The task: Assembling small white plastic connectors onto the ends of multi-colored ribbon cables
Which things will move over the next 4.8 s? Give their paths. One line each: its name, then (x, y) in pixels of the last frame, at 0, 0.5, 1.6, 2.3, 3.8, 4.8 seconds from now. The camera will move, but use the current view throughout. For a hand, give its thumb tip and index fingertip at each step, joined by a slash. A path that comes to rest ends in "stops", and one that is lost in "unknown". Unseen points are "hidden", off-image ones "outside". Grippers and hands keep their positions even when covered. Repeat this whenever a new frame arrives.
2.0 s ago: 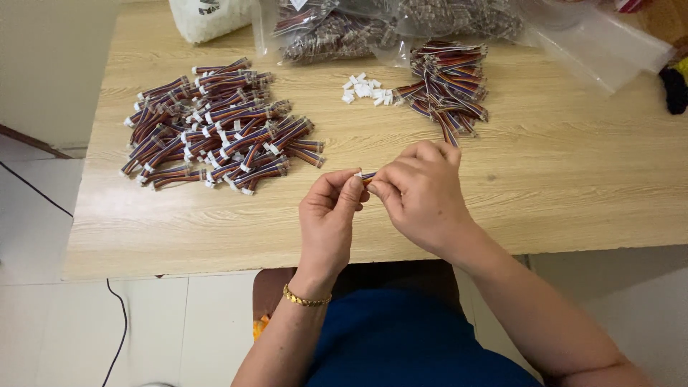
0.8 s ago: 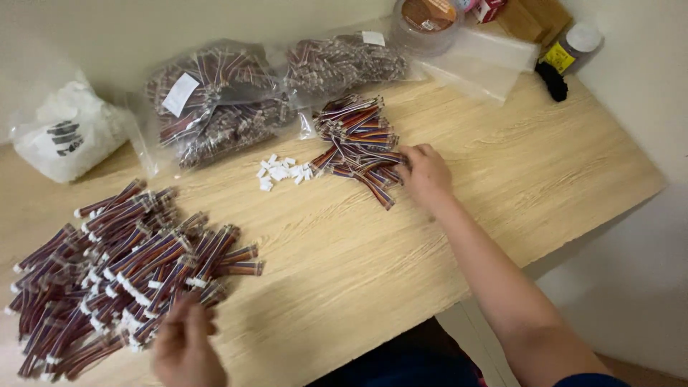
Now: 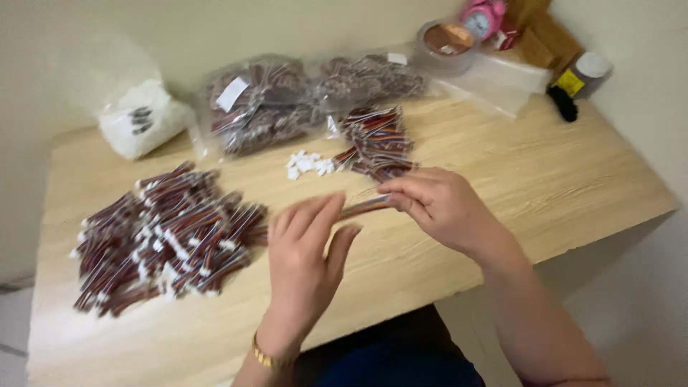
multi-colored ribbon cable: (363, 205) (359, 255) (366, 258) (365, 265) (355, 261) (353, 244)
left hand: (356, 225)/(344, 196) (360, 259)/(366, 258) (362, 267)/(370, 268) (358, 271)/(362, 270) (345, 256)/(345, 248) (342, 240)/(339, 229)
right hand: (389, 198)/(379, 190) (383, 224)/(368, 203) (375, 235)/(370, 226) (368, 261)/(371, 251) (356, 259)/(357, 266) (350, 242)/(352, 247)

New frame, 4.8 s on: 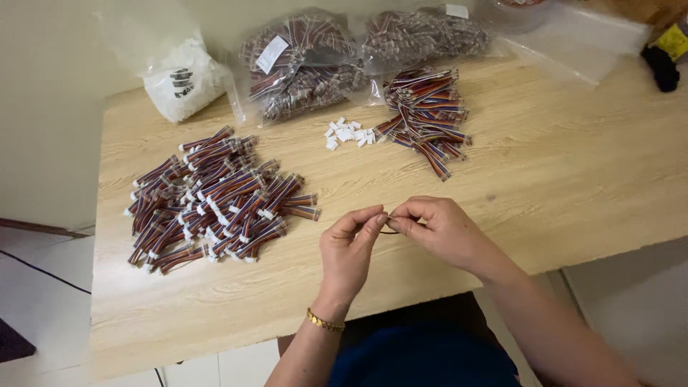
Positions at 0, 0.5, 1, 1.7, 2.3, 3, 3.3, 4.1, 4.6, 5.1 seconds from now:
multi-colored ribbon cable: (393, 224) (412, 175) (411, 166) (404, 213) (398, 246) (384, 258) (387, 255) (381, 254) stops
small white plastic connector: hidden hidden (364, 147) hidden hidden (348, 232) (358, 236) stops
left hand: (382, 218)/(380, 206) (365, 148)/(359, 141) (363, 153)/(366, 147) (379, 220)/(384, 194) (372, 255)/(376, 228) (343, 238)/(344, 222) (345, 244)/(354, 225) stops
right hand: (391, 221)/(392, 227) (406, 171)/(403, 178) (404, 163)/(404, 168) (400, 210)/(399, 218) (394, 245)/(392, 250) (381, 257)/(380, 263) (385, 256)/(387, 262) (382, 260)/(383, 269) stops

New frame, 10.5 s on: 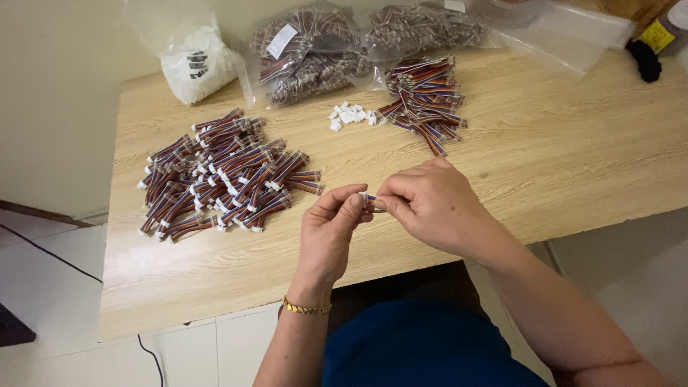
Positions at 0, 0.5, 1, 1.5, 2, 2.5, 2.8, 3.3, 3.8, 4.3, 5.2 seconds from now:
multi-colored ribbon cable: (376, 201) (376, 203) (378, 203) (389, 171) (385, 177) (395, 179) (397, 183) (404, 181) (404, 187) (396, 193) (382, 192)
small white plastic connector: (362, 197) (363, 197) (369, 197) (351, 162) (349, 163) (356, 163) (364, 167) (375, 168) (377, 177) (365, 184) (365, 192)
left hand: (359, 198)/(364, 187) (359, 200)/(364, 190) (367, 199)/(370, 192) (323, 169)/(336, 160) (379, 184)/(382, 185) (358, 175)/(360, 178) (369, 179)/(370, 181) (370, 184)/(374, 184) (357, 177)/(364, 175) (361, 184)/(369, 180) (358, 191)/(366, 187)
right hand: (378, 197)/(391, 207) (378, 198)/(387, 207) (379, 197)/(387, 209) (399, 175)/(398, 189) (391, 191)/(391, 195) (403, 194)/(400, 202) (394, 181)/(389, 173) (393, 188)/(392, 188) (388, 195)/(389, 197) (388, 221)/(392, 225) (388, 200)/(391, 204)

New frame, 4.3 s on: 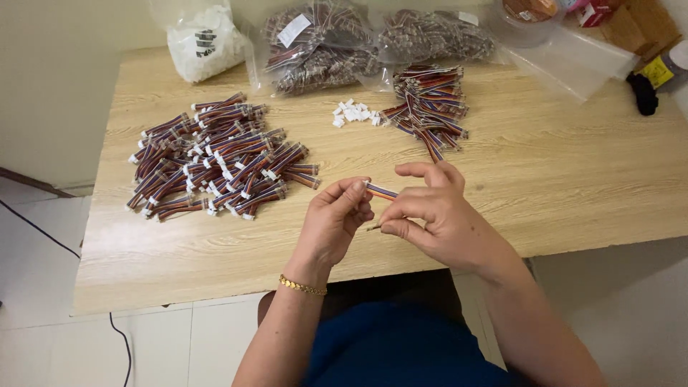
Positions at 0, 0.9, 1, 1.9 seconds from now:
multi-colored ribbon cable: (394, 197) (380, 195) (381, 193) (376, 188)
right hand: (384, 223)/(388, 228) (387, 202)/(389, 207) (385, 201)/(388, 207) (378, 195)/(384, 202)

